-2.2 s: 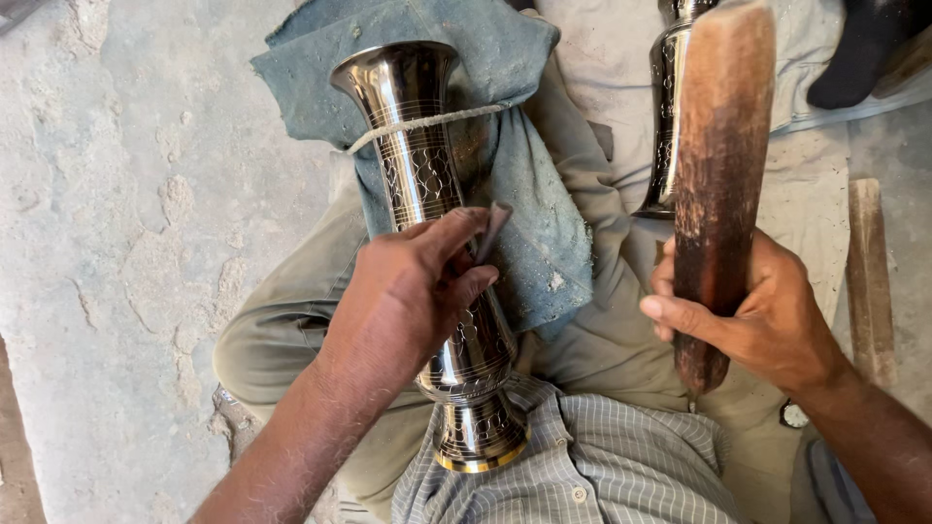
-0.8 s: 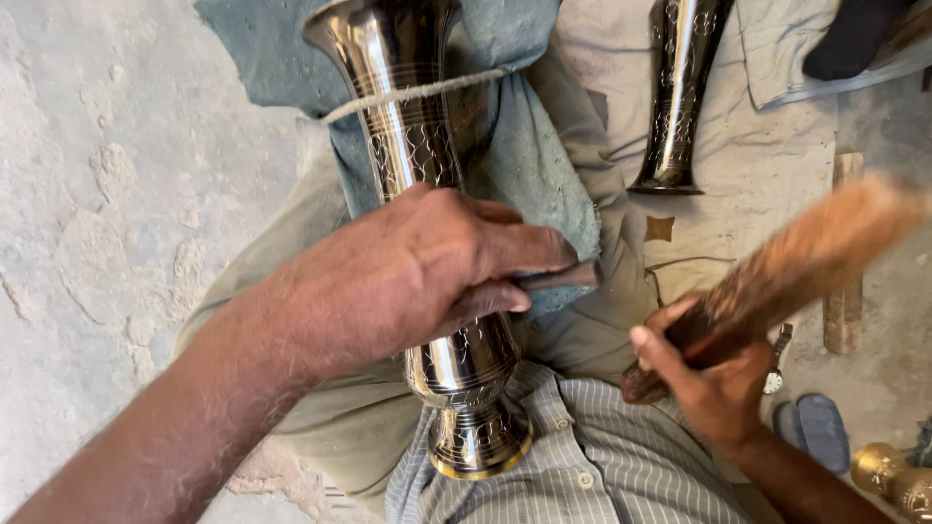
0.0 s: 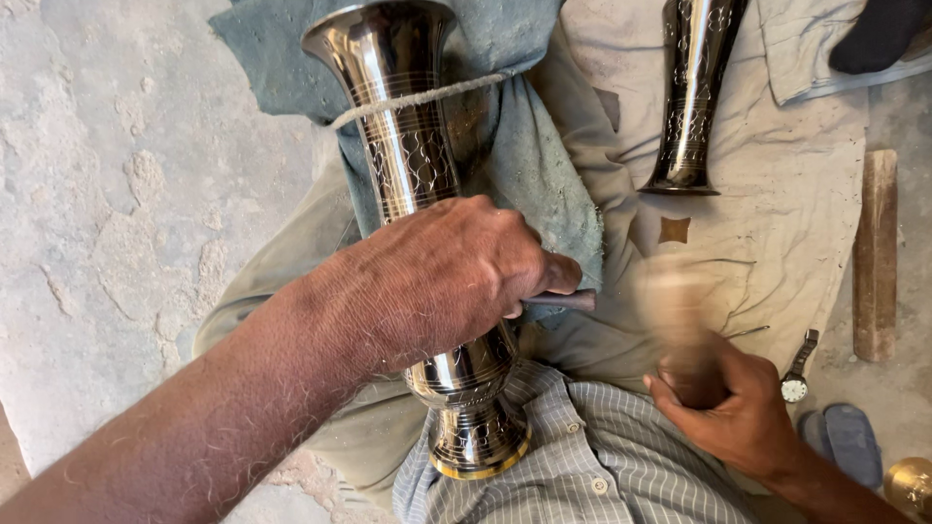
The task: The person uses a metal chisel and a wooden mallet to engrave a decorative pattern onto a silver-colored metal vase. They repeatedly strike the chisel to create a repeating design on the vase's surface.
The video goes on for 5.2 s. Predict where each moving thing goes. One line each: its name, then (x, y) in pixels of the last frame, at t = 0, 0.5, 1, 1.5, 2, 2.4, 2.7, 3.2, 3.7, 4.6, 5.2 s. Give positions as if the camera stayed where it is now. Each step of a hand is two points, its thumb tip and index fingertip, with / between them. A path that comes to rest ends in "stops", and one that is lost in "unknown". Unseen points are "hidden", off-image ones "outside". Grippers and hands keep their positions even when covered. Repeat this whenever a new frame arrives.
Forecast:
metal chisel: (548, 298) (520, 274) (467, 246) (414, 265) (451, 254) (509, 280) (511, 302) (480, 248) (507, 270) (449, 262) (386, 270)
wooden mallet stick: (681, 338) (652, 290) (655, 155) (560, 161) (607, 168) (708, 239) (767, 307) (770, 241) (781, 254) (627, 183) (427, 105)
left hand: (524, 283)/(571, 285) (509, 292)/(521, 273) (481, 281)/(471, 225) (444, 277)/(410, 249) (467, 287)/(450, 234) (494, 314)/(510, 267) (485, 331)/(520, 288) (482, 288)/(488, 240) (506, 294)/(542, 241) (462, 305)/(463, 249) (419, 278)/(383, 262)
right hand: (650, 388)/(666, 359) (663, 368)/(684, 340) (699, 243)/(677, 137) (653, 166)/(582, 110) (707, 257)/(687, 201) (666, 345)/(682, 304) (664, 358)/(691, 332) (691, 340)/(712, 275) (686, 314)/(701, 283) (723, 235)/(701, 184) (666, 88)/(588, 50)

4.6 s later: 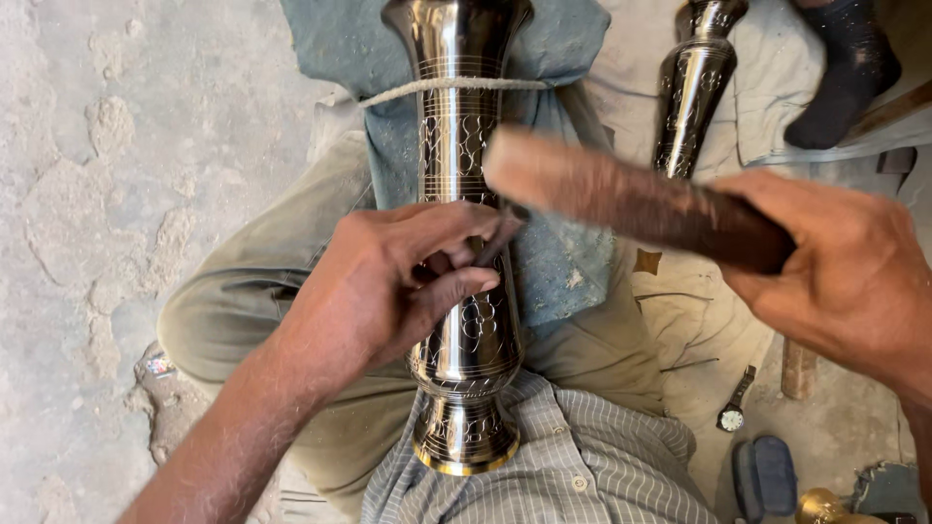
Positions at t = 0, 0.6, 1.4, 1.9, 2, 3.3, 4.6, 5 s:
metal chisel: (492, 247) (417, 251) (476, 240) (522, 281) (524, 298) (467, 248) (402, 288) (395, 288)
wooden mallet stick: (641, 204) (473, 98) (616, 161) (743, 243) (667, 292) (640, 119) (703, 31) (308, 138)
left hand: (499, 292)/(510, 235) (451, 262)/(415, 242) (483, 293)/(464, 228) (517, 311)/(539, 257) (515, 327)/(541, 279) (477, 288)/(476, 220) (436, 288)/(397, 297) (436, 285)/(395, 288)
right hand: (723, 260)/(710, 211) (701, 119)/(639, 74) (740, 210)/(696, 164) (691, 302)/(701, 277) (685, 308)/(702, 291) (705, 216)/(690, 163) (622, 145)/(515, 73) (610, 177)/(563, 106)

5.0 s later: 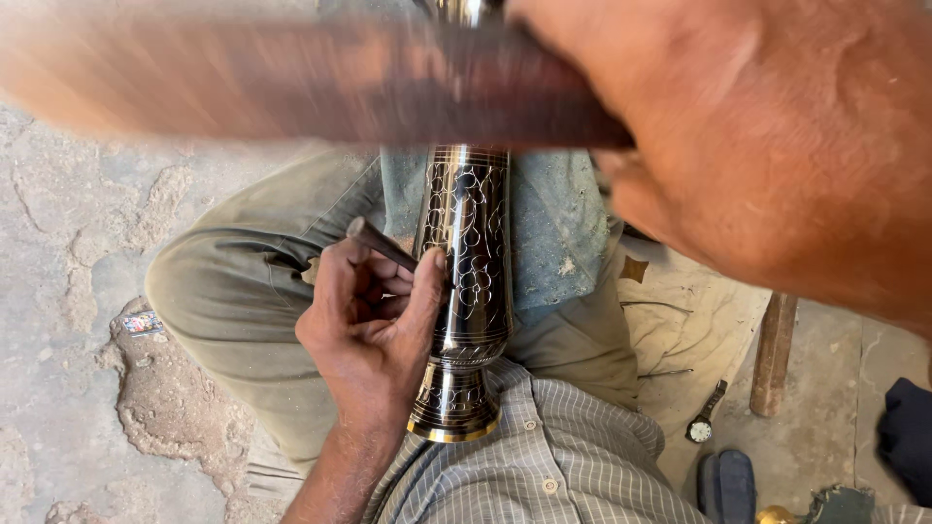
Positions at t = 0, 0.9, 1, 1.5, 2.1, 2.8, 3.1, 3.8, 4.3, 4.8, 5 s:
metal chisel: (393, 250) (509, 263) (517, 273) (501, 260) (446, 227) (416, 234) (397, 260) (396, 286) (431, 262) (482, 251) (505, 258)
wooden mallet stick: (328, 84) (808, 201) (656, 272) (733, 299) (578, 171) (689, 34) (564, 50) (313, 193) (538, 179) (617, 202) (633, 242)
left hand: (433, 251)/(393, 251) (511, 291)/(525, 239) (511, 305)/(537, 253) (508, 300)/(535, 269) (459, 261)/(445, 209) (442, 266)/(421, 229) (427, 269)/(404, 253) (429, 276)/(398, 286) (472, 277)/(444, 264) (485, 287)/(477, 230) (507, 295)/(507, 247)
right hand: (611, 155)/(574, 82) (673, 285)/(690, 263) (670, 299)/(685, 283) (670, 312)/(696, 284) (682, 201)/(673, 159) (626, 113)/(627, 76) (631, 135)/(601, 66) (580, 140)/(566, 94) (701, 172)/(661, 132) (705, 253)/(686, 207) (691, 294)/(694, 262)

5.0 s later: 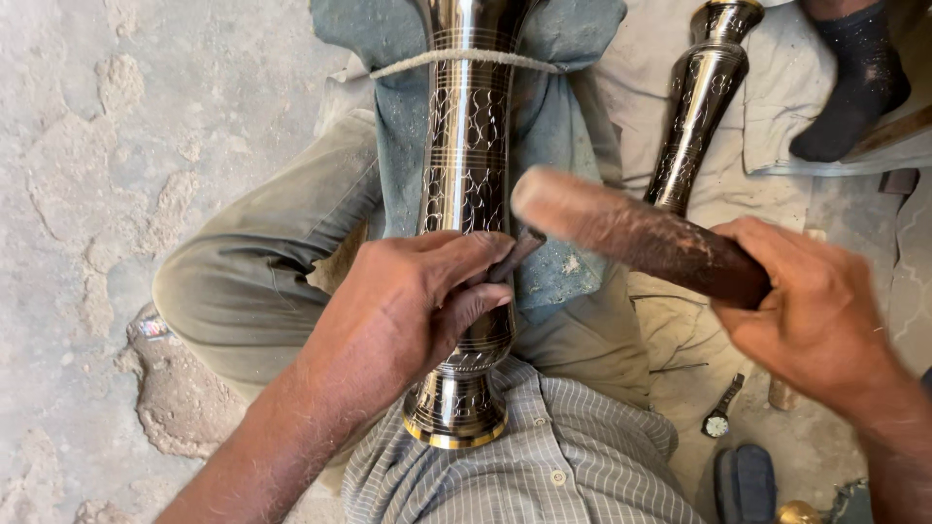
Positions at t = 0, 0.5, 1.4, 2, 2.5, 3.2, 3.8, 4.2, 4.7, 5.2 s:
metal chisel: (507, 262) (537, 307) (409, 257) (408, 280) (345, 222) (554, 238) (567, 285) (546, 263) (527, 212) (467, 196)
wooden mallet stick: (644, 237) (644, 313) (461, 110) (719, 12) (687, 119) (664, 309) (730, 347) (628, 303) (776, 187) (723, 79)
left hand: (509, 300)/(509, 250) (512, 346)/(536, 307) (437, 284)/(414, 263) (438, 294)/(407, 293) (401, 226)/(370, 226) (529, 255)/(548, 241) (538, 249)/(574, 276) (519, 245)/(546, 252) (513, 247)/(523, 206) (488, 233)/(469, 182)
right hand: (704, 291)/(708, 257) (664, 326)/(679, 308) (659, 157)/(626, 115) (669, 162)/(607, 89) (666, 235)/(699, 168) (589, 362)/(607, 341) (590, 353)/(611, 346) (599, 353)/(619, 349) (669, 289)/(681, 258) (698, 184)/(696, 97)

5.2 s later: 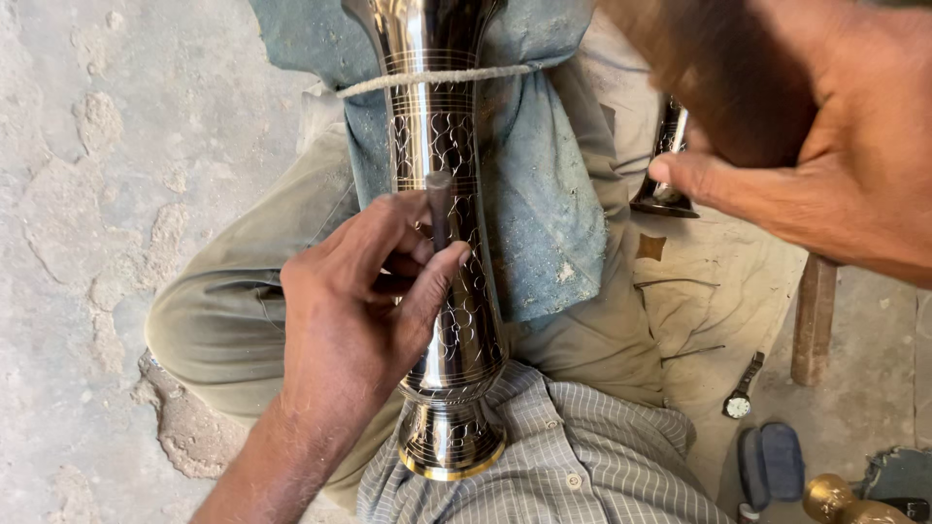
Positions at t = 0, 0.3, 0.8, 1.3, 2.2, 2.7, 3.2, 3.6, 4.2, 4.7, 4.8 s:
metal chisel: (440, 221) (422, 243) (318, 250) (360, 289) (574, 260) (569, 267) (531, 230) (471, 222) (541, 246) (557, 259) (563, 266)
wooden mallet stick: (706, 65) (595, 147) (579, 163) (582, 264) (681, 308) (785, 304) (679, 203) (692, 56) (926, 232) (704, 282) (798, 259)
large engraved silver vase: (441, 229) (441, 229) (441, 229) (465, 231) stops
left hand: (466, 257)/(441, 206) (448, 256)/(415, 246) (366, 254)/(339, 256) (343, 272)/(339, 266) (555, 242)/(596, 224) (549, 280)/(594, 259) (531, 272)/(534, 218) (494, 252)/(463, 212) (540, 289)/(564, 225) (541, 292)/(561, 244) (538, 297)/(578, 246)
right hand: (688, 180)/(679, 88) (694, 163)/(669, 57) (635, 256)/(630, 199) (565, 361)/(552, 289) (630, 363)/(654, 348) (667, 342)/(679, 338) (707, 287)/(719, 258) (754, 192)/(752, 141) (802, 259)/(856, 160) (704, 369)/(721, 336) (717, 359)/(733, 333)

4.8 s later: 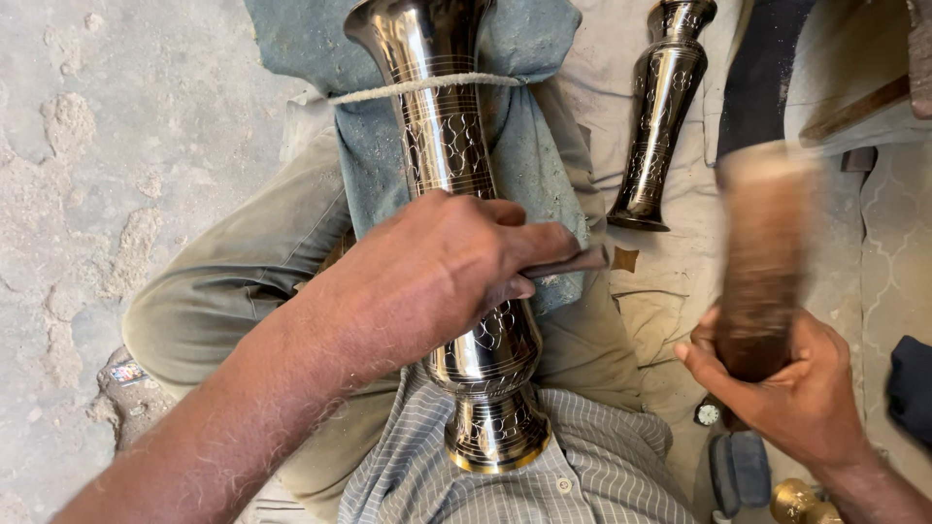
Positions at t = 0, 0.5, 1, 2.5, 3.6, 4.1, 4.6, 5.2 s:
metal chisel: (552, 266) (558, 297) (519, 258) (520, 239) (355, 271) (463, 256) (543, 252) (549, 271)
wooden mallet stick: (763, 265) (714, 338) (855, 321) (840, 167) (603, 310) (621, 290) (662, 242) (648, 277)
left hand: (529, 296)/(566, 247) (523, 298)/(568, 275) (514, 291)/(521, 251) (506, 284)/(509, 231) (358, 263)/(341, 236) (484, 300)/(476, 253) (521, 284)/(541, 238) (521, 282)/(556, 248)
right hand: (693, 361)/(707, 336) (673, 378)/(690, 343) (734, 316)/(754, 299) (730, 287)/(739, 243) (583, 386)/(578, 350) (584, 336)/(588, 313) (634, 326)/(640, 295) (649, 326)/(655, 296)

